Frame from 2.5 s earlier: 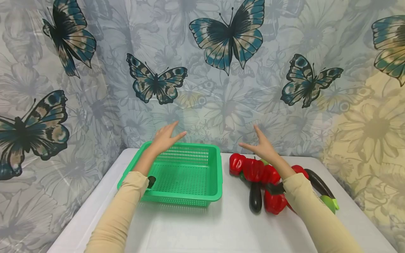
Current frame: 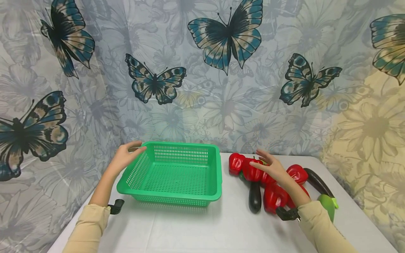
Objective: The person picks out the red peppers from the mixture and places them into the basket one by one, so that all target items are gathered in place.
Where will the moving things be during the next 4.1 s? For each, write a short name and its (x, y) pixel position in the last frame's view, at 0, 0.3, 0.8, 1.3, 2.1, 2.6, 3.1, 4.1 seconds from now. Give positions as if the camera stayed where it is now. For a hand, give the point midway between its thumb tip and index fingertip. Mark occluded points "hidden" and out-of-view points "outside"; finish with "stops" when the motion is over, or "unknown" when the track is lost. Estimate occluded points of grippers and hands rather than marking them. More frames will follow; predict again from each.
left hand: (148, 145) (141, 147) (135, 153) (134, 160) (135, 162) stops
right hand: (261, 157) (261, 159) (260, 161) (259, 162) (259, 165) (260, 166) (259, 165) (257, 167)

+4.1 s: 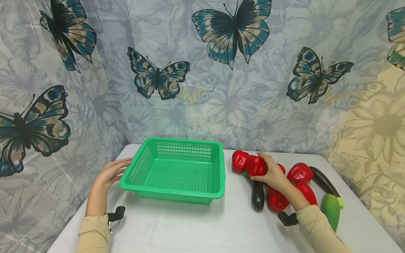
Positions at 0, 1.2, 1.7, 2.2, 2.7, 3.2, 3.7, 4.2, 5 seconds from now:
red bell pepper: (256, 166) (256, 159) (252, 156) (244, 153) (237, 151) (230, 148) (223, 146) (218, 144) (211, 143)
right hand: (261, 165) (263, 157) (261, 155) (254, 152) (247, 150) (240, 148) (232, 145) (227, 142) (218, 141)

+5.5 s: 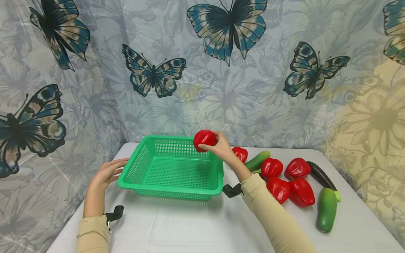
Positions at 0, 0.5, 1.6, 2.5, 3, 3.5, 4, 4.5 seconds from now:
red bell pepper: (205, 141) (202, 143) (199, 146) (198, 152) (198, 154) (198, 157) stops
right hand: (212, 139) (209, 140) (203, 145) (204, 149) (204, 152) (206, 153) (207, 155) (205, 157)

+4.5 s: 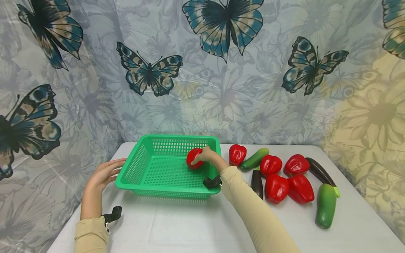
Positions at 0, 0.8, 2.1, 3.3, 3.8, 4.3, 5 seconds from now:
right hand: (204, 155) (204, 160) (205, 151) (222, 139) (233, 139) (241, 143) (245, 150)

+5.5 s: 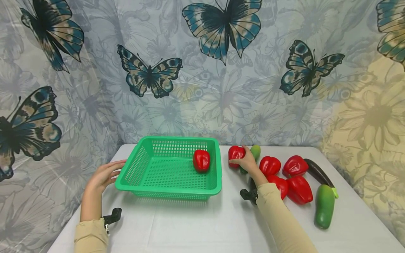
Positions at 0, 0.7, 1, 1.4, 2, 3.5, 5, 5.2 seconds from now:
red bell pepper: (237, 156) (237, 154) (236, 151) (233, 146) (229, 139) (206, 136) (191, 144) (190, 145)
right hand: (243, 152) (244, 151) (243, 148) (241, 143) (237, 135) (212, 133) (196, 141) (195, 141)

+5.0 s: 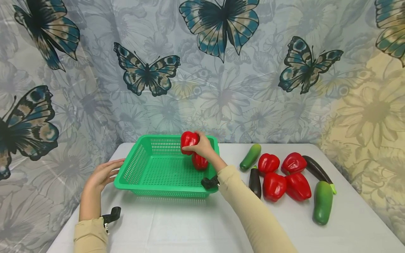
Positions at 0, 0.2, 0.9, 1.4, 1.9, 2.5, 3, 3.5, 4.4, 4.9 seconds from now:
red bell pepper: (190, 143) (189, 143) (185, 147) (185, 150) (185, 151) (185, 153) (185, 155) (184, 157) stops
right hand: (194, 139) (193, 140) (189, 143) (189, 146) (188, 147) (188, 149) (189, 152) (188, 154) (188, 155) (188, 149)

